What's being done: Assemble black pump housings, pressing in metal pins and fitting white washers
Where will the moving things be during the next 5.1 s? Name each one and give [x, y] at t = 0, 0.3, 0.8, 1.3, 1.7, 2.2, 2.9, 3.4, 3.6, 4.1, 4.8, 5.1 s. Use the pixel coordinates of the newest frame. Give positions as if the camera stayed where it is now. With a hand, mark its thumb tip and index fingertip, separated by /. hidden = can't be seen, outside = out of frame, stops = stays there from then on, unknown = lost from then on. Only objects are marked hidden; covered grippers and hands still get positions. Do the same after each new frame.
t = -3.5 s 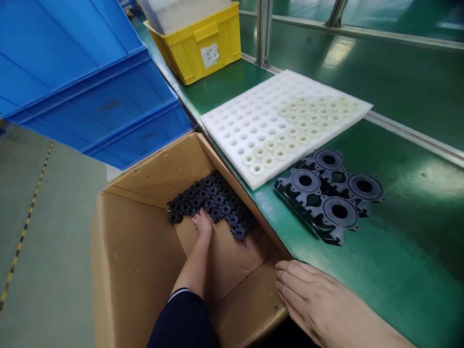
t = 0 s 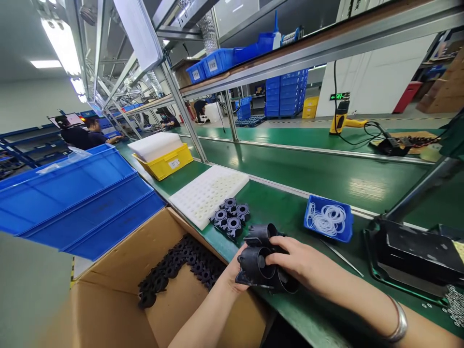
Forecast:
pair of black pump housings: [257, 254] [266, 254] [277, 261] [277, 264] [258, 231] [255, 230] [257, 228] [258, 227] [258, 227] [258, 227] [275, 224] [275, 224]
pair of black pump housings: [281, 271] [293, 268] [300, 270] [304, 281] [302, 272] [303, 274] [307, 275] [308, 274] [309, 274] [310, 275] [318, 266] [317, 281]
left hand: [255, 244]/[264, 247] [270, 251]/[274, 245] [235, 254]/[237, 244] [287, 271]/[284, 243] [250, 233]/[261, 219] [248, 231]/[258, 219] [248, 226]/[257, 217] [250, 225]/[258, 219] [250, 225]/[259, 220] [251, 226]/[258, 221] [281, 252]/[306, 242] [290, 272]/[321, 278]
right hand: [285, 261]/[267, 265] [289, 257]/[278, 262] [292, 266]/[288, 272] [307, 276]/[285, 275] [315, 272]/[303, 268] [311, 274]/[301, 272] [310, 274]/[299, 272] [311, 275]/[302, 273] [311, 275]/[303, 274] [312, 277]/[304, 275] [321, 261]/[312, 257] [318, 272]/[304, 265]

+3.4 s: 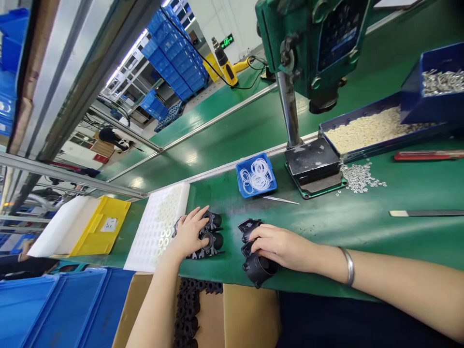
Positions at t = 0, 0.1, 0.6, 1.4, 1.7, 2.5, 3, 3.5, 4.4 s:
pair of black pump housings: [212, 233] [212, 233] [212, 233] [204, 236] [204, 236] [202, 236] [205, 237] stops
pair of black pump housings: [256, 253] [256, 253] [257, 252] [258, 241] [260, 258] [228, 229] [225, 233] [227, 237] [227, 237]
left hand: [204, 237]/[210, 224] [204, 237]/[211, 225] [205, 238]/[210, 226] [225, 255]/[235, 233] [242, 265]/[263, 252] [214, 248]/[209, 228] [228, 257]/[211, 229] stops
right hand: [258, 252]/[254, 254] [258, 252]/[254, 255] [259, 253]/[255, 255] [257, 235]/[253, 233] [256, 251]/[249, 248] [249, 250]/[238, 224] [236, 257]/[222, 237] [235, 257]/[221, 241] [232, 255]/[219, 241]

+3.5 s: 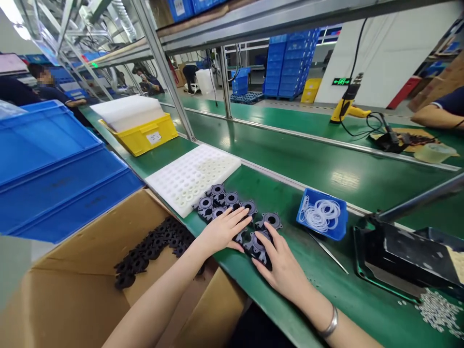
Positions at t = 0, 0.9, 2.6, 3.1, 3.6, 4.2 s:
pair of black pump housings: hidden hidden [196, 258] [180, 265] [224, 314] hidden
left hand: [242, 252]/[253, 219] [245, 252]/[251, 219] [201, 263]/[197, 259] [185, 264]/[182, 264] [224, 305]/[224, 290] [255, 293]/[259, 274]

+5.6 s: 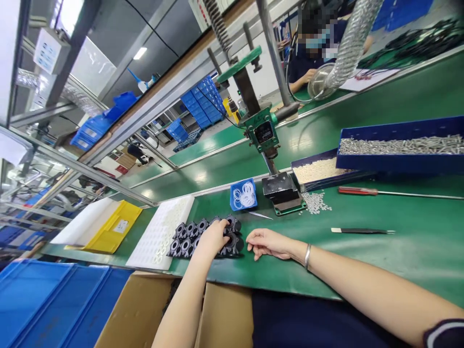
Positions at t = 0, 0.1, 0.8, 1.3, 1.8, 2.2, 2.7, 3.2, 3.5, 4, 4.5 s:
bunch of white washers: [244, 195] [244, 195] [244, 195] [244, 195] [244, 195] [243, 188] [210, 211] [211, 270] [204, 295] [164, 296] [174, 270]
white ring washer: hidden hidden hidden hidden hidden hidden hidden hidden [199, 292] [181, 254] [180, 233]
left hand: [224, 238]/[228, 225] [222, 236]/[226, 225] [239, 256]/[234, 221] [238, 250]/[230, 217] [244, 189]/[252, 182] [240, 184]/[244, 181] [211, 209]/[210, 204] [215, 265]/[213, 255] [206, 283]/[207, 269] [161, 280]/[167, 276] [165, 254]/[170, 243]
right hand: [246, 241]/[250, 244] [246, 243]/[250, 245] [247, 244]/[250, 245] [247, 239]/[249, 244] [247, 235]/[249, 242] [247, 237]/[249, 244] [245, 244]/[247, 248] [206, 277]/[219, 274] [194, 297]/[210, 289] [177, 250]/[189, 249] [180, 227]/[182, 228]

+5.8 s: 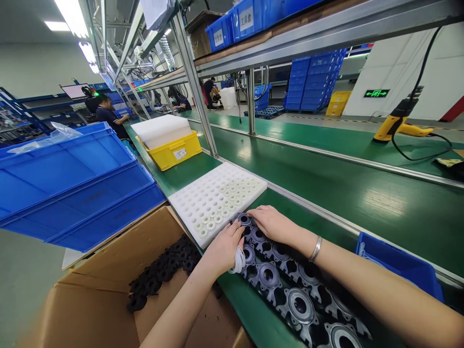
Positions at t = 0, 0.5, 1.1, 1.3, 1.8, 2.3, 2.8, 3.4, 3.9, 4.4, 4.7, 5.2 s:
bunch of white washers: [238, 261] [238, 261] [236, 267] [241, 288] [231, 289] [256, 281] [259, 281] [252, 278] [246, 306] [210, 288] [225, 284] [230, 283]
white ring washer: hidden hidden hidden [244, 272] [261, 232] stops
white ring washer: hidden hidden hidden hidden hidden hidden hidden hidden [254, 286] [230, 239] stops
left hand: [242, 239]/[248, 229] [241, 239]/[248, 230] [241, 246]/[240, 239] [248, 272]/[250, 255] [235, 261]/[242, 249] [260, 255]/[264, 241] [262, 256]/[265, 242] [256, 257]/[257, 244] [252, 293]/[258, 271] [210, 261]/[217, 248] [226, 261]/[233, 245] [229, 259]/[234, 243]
right hand: [255, 220]/[247, 218] [254, 229]/[240, 220] [240, 265]/[248, 263] [246, 279]/[257, 275] [260, 224]/[267, 231] [264, 228]/[254, 219] [280, 236]/[266, 232] [260, 272]/[260, 268] [253, 287]/[264, 282] [232, 231]/[237, 233] [231, 230]/[231, 226] [240, 234]/[229, 230]

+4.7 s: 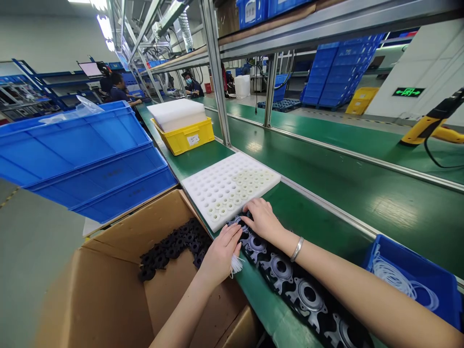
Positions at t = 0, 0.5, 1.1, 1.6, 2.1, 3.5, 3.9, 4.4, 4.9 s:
bunch of white washers: [236, 265] [240, 265] [244, 264] [254, 288] [216, 279] [255, 296] [268, 290] [265, 291] [289, 292]
white ring washer: hidden hidden hidden [264, 268] [258, 240] stops
white ring washer: hidden hidden hidden hidden hidden hidden [276, 286] [296, 247] [295, 241]
left hand: [238, 244]/[246, 231] [241, 243]/[246, 229] [243, 243]/[250, 237] [260, 275]/[266, 258] [223, 257]/[227, 248] [254, 265]/[266, 252] [281, 276]/[276, 255] [276, 280]/[279, 256] [293, 267]/[298, 252]
right hand: [243, 216]/[243, 213] [253, 221]/[242, 216] [258, 249]/[253, 240] [266, 265]/[274, 266] [262, 232]/[269, 239] [287, 261]/[268, 244] [278, 295]/[289, 297] [297, 242]/[306, 254] [295, 235]/[292, 229]

